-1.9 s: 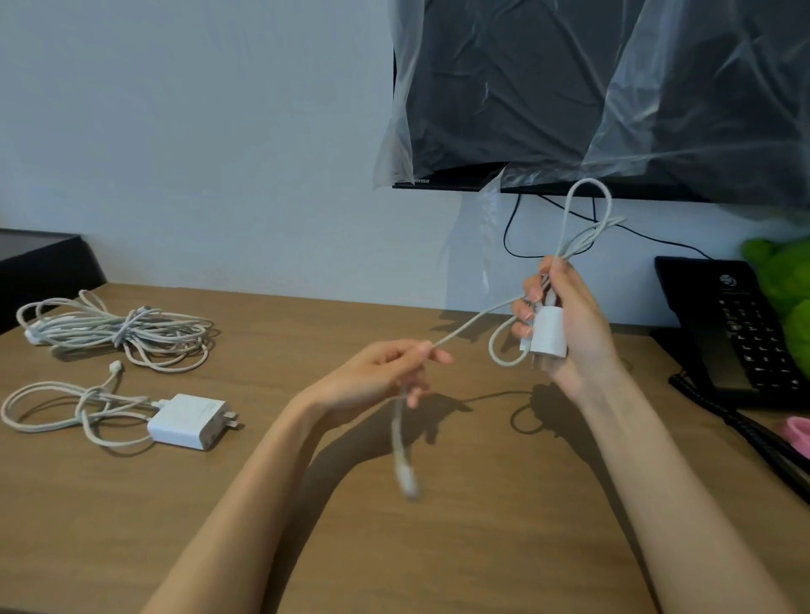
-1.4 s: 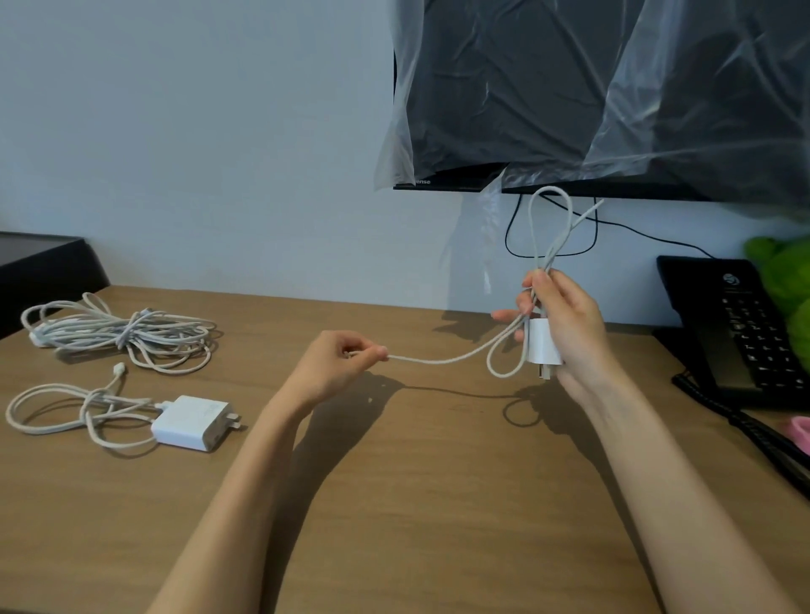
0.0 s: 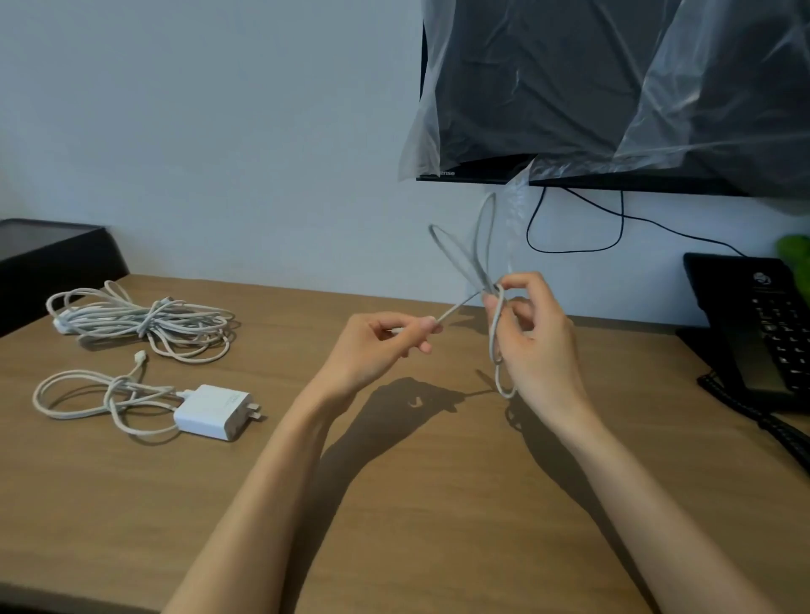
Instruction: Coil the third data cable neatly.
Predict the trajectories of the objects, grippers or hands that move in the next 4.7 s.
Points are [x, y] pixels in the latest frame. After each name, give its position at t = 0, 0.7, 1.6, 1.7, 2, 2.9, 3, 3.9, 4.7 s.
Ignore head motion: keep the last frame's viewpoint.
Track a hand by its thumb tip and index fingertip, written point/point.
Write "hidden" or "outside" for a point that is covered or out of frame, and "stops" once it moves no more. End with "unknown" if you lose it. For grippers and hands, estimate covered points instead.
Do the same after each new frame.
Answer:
white cable with small charger: [494, 301] [482, 330] [451, 345] [451, 347] [465, 350] [458, 329] stops
left hand: [433, 320]/[439, 342] [461, 358]/[454, 355] [436, 315]/[436, 319] [437, 319]/[440, 323] [446, 338]/[449, 341] [440, 327]/[451, 320] [443, 326]/[445, 311] [434, 316]/[415, 310] [426, 327]/[443, 311]
right hand: [485, 298]/[487, 292] [491, 337]/[493, 344] [463, 357]/[459, 343] [464, 357]/[460, 346] [465, 351]/[466, 325] [467, 339]/[452, 313] [469, 335]/[450, 304] [472, 331]/[453, 310] [464, 334]/[456, 301]

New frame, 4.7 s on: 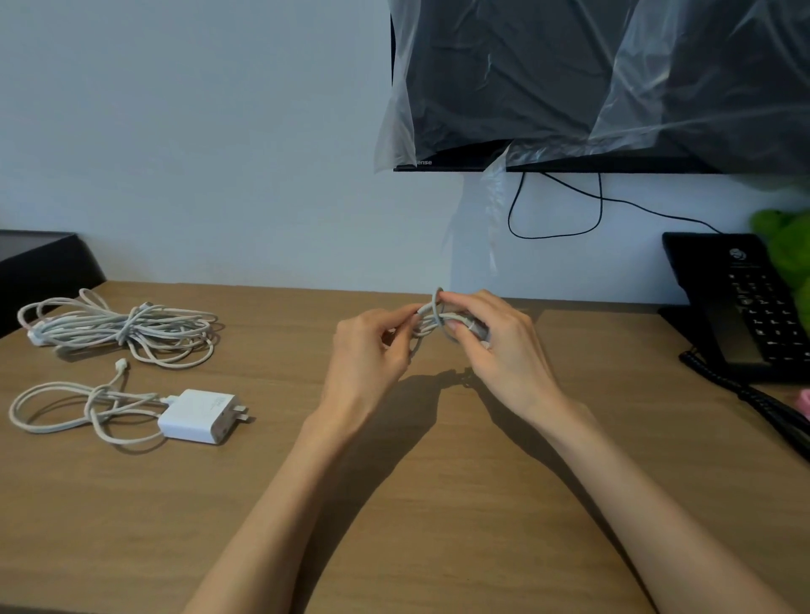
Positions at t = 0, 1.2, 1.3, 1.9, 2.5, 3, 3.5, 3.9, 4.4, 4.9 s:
white cable with small charger: [439, 319] [446, 338] [453, 335] [463, 333] [457, 345] [464, 351] stops
left hand: [410, 319]/[426, 302] [437, 332]/[433, 327] [452, 351]/[445, 327] [426, 338]/[423, 357] [457, 371]/[444, 324] [444, 358]/[441, 339] [442, 348]/[456, 328] [461, 358]/[454, 344] [463, 351]/[463, 342] [453, 351]/[454, 333]
right hand: [448, 324]/[438, 291] [452, 316]/[450, 320] [459, 312]/[457, 320] [480, 298]/[478, 314] [457, 318]/[459, 327] [474, 302]/[472, 309] [469, 307]/[467, 314] [469, 301]/[465, 306] [460, 308]/[459, 313] [455, 317]/[442, 317]

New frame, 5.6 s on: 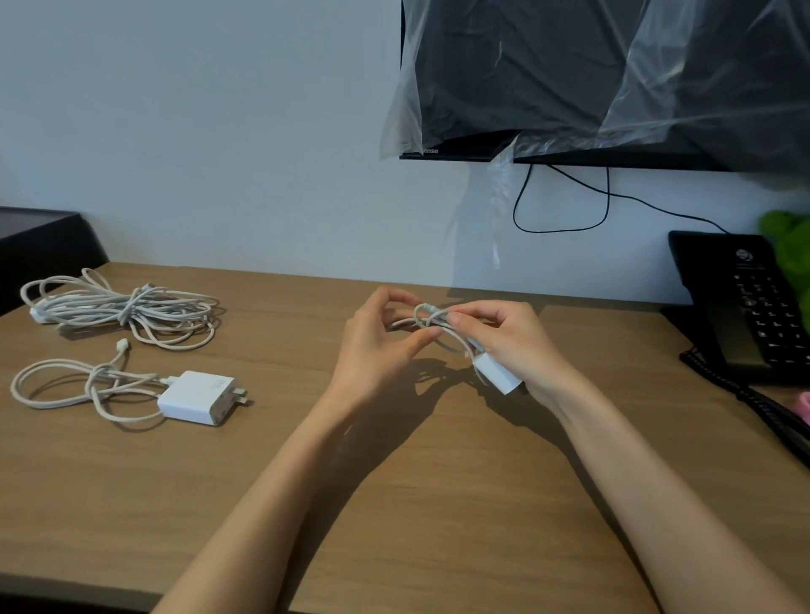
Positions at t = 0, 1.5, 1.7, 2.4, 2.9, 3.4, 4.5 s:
white cable with small charger: [453, 333] [456, 329] [453, 329] [457, 333] [458, 334] [459, 343] [459, 353]
left hand: [442, 329]/[422, 302] [429, 306]/[443, 301] [425, 306]/[437, 297] [426, 312]/[438, 326] [447, 331]/[438, 344] [422, 337]/[412, 358] [447, 337]/[435, 353]
right hand: [448, 314]/[436, 313] [455, 302]/[453, 306] [451, 306]/[450, 303] [454, 309]/[458, 316] [454, 308]/[455, 315] [471, 304]/[469, 311] [465, 310]/[466, 319]

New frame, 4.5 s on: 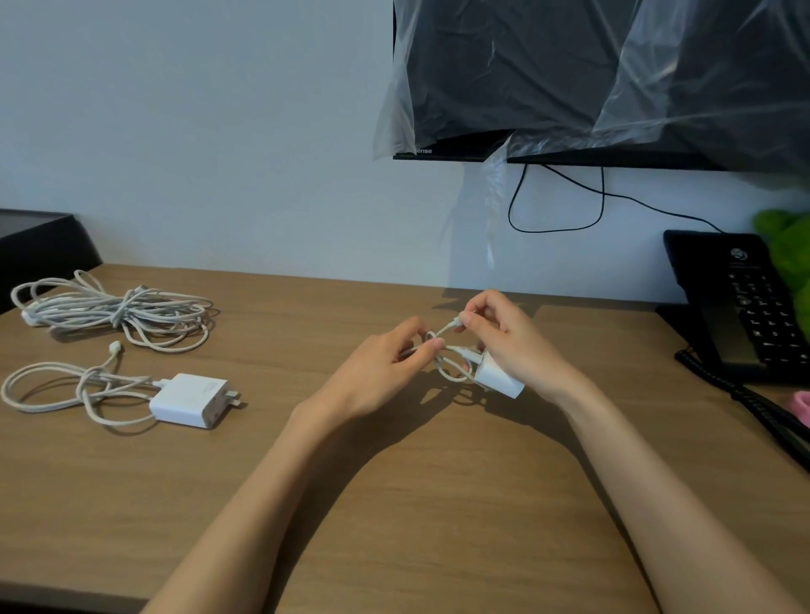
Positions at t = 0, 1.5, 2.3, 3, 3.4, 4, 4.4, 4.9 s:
white cable with small charger: [453, 354] [435, 361] [407, 360] [375, 284] [277, 203] [20, 231] outside [29, 345]
left hand: [441, 339]/[429, 354] [420, 338]/[413, 351] [385, 371]/[383, 349] [345, 273]/[351, 270] [228, 189]/[239, 180] outside outside outside
right hand: [459, 311]/[460, 320] [423, 363]/[436, 323] [405, 373]/[409, 348] [369, 282]/[375, 279] [268, 180]/[276, 182] outside outside outside/[20, 322]

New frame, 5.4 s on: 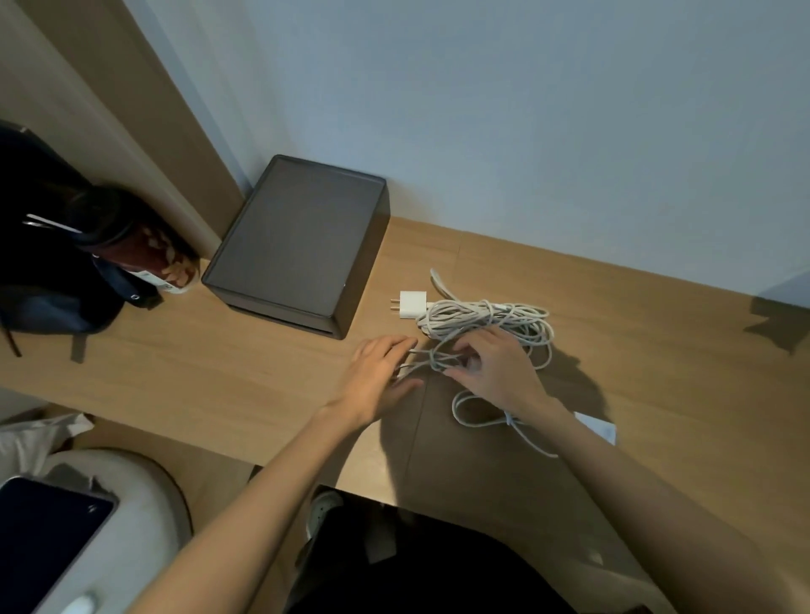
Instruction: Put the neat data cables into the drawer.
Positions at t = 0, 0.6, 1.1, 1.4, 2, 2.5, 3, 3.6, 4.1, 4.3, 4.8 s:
white cable with large charger: [519, 420] [519, 420] [519, 420] [519, 420] [519, 420] [519, 420] [519, 420] [519, 420] [519, 420] [519, 420] [540, 421]
dark gray box drawer: [275, 315] [275, 315] [275, 315] [274, 315] [258, 341] [249, 365] [234, 391] stops
left hand: [420, 378]/[415, 338] [252, 318]/[256, 310] [238, 316]/[245, 306] [241, 311]/[243, 308] [204, 348]/[229, 349] [180, 394]/[206, 390] [159, 452]/[176, 448] [195, 451]/[202, 421] [433, 418]/[449, 389] [481, 426]/[496, 392] [503, 429]/[521, 398]
right hand: [447, 374]/[460, 355] [345, 349]/[347, 346] [294, 343]/[300, 331] [291, 342]/[289, 325] [245, 367]/[268, 375] [259, 410]/[268, 412] [239, 459]/[257, 453] [311, 482]/[308, 475] [495, 462]/[495, 454] [531, 460]/[534, 445] [542, 451]/[558, 407]

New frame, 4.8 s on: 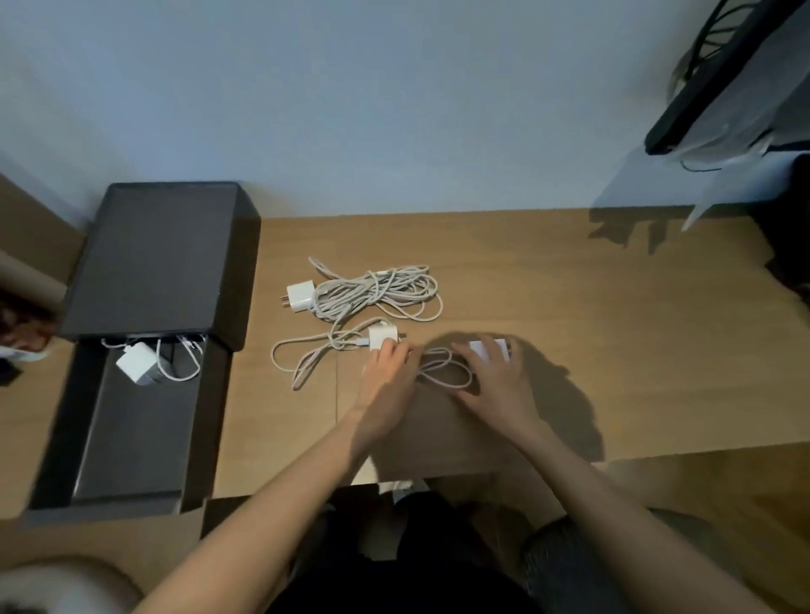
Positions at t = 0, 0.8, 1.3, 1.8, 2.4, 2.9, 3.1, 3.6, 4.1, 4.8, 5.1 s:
white cable with large charger: [445, 363] [471, 358] [498, 343] [284, 369] [115, 421] [111, 416] [110, 412] [145, 410] [156, 409] [157, 417] [172, 418]
left hand: [415, 381]/[423, 349] [440, 378]/[440, 355] [453, 352]/[461, 323] [244, 399]/[235, 363] [93, 455]/[85, 422] [91, 444]/[75, 410] [92, 444]/[76, 412] [121, 443]/[110, 416] [151, 435]/[137, 409] [117, 456]/[128, 433] [136, 453]/[145, 438]
right hand: [452, 388]/[456, 345] [497, 362]/[486, 346] [524, 349]/[517, 332] [324, 369]/[311, 346] [153, 410]/[139, 390] [137, 413]/[135, 382] [130, 414]/[131, 382] [170, 384]/[139, 377] [169, 414]/[147, 383] [186, 403]/[150, 403] [193, 398]/[167, 394]

